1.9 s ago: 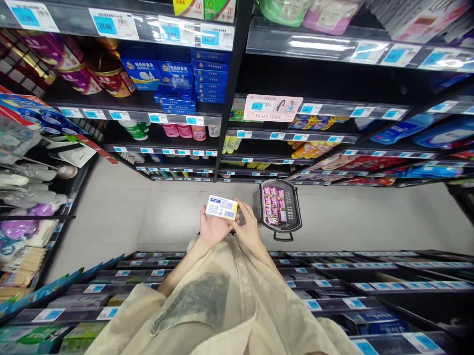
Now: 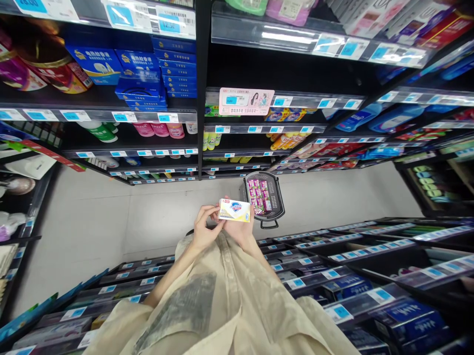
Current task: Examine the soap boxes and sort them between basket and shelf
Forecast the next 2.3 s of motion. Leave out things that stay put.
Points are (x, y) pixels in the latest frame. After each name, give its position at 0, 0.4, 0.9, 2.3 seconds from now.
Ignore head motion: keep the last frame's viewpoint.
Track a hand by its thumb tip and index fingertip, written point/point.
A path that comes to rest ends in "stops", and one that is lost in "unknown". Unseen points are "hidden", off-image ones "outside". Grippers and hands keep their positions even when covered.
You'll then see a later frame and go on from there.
white and yellow Safeguard soap box: (235, 210) (232, 211) (230, 217) (245, 203)
left hand: (221, 218)/(221, 208) (219, 219)/(223, 210) (218, 221)/(218, 209) (238, 203)/(235, 200)
right hand: (248, 202)/(227, 197) (243, 202)/(225, 199) (240, 204)/(221, 207) (249, 208)/(246, 195)

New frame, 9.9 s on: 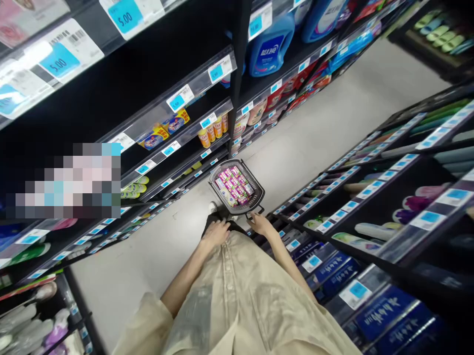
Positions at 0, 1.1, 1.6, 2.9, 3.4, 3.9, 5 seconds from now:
white and yellow Safeguard soap box: hidden (232, 199) (233, 200) hidden hidden (137, 280) (164, 283)
left hand: (229, 232)/(229, 229) (217, 228)/(214, 219) (215, 224)/(211, 217) unknown
right hand: (248, 220)/(248, 213) (232, 203)/(235, 199) (232, 202)/(234, 201) unknown

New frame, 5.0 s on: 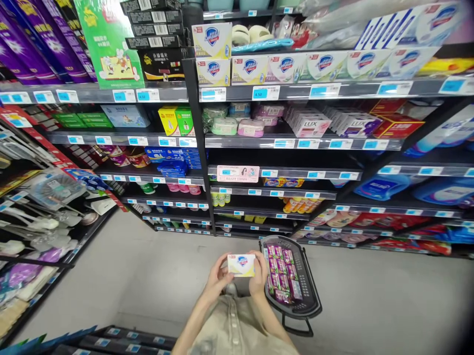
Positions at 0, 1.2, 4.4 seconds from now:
white and yellow Safeguard soap box: (241, 264) (238, 274) (227, 272)
left hand: (232, 273)/(230, 253) (231, 287)/(225, 259) (221, 292)/(212, 262)
right hand: (254, 258)/(249, 256) (256, 267)/(249, 262) unknown

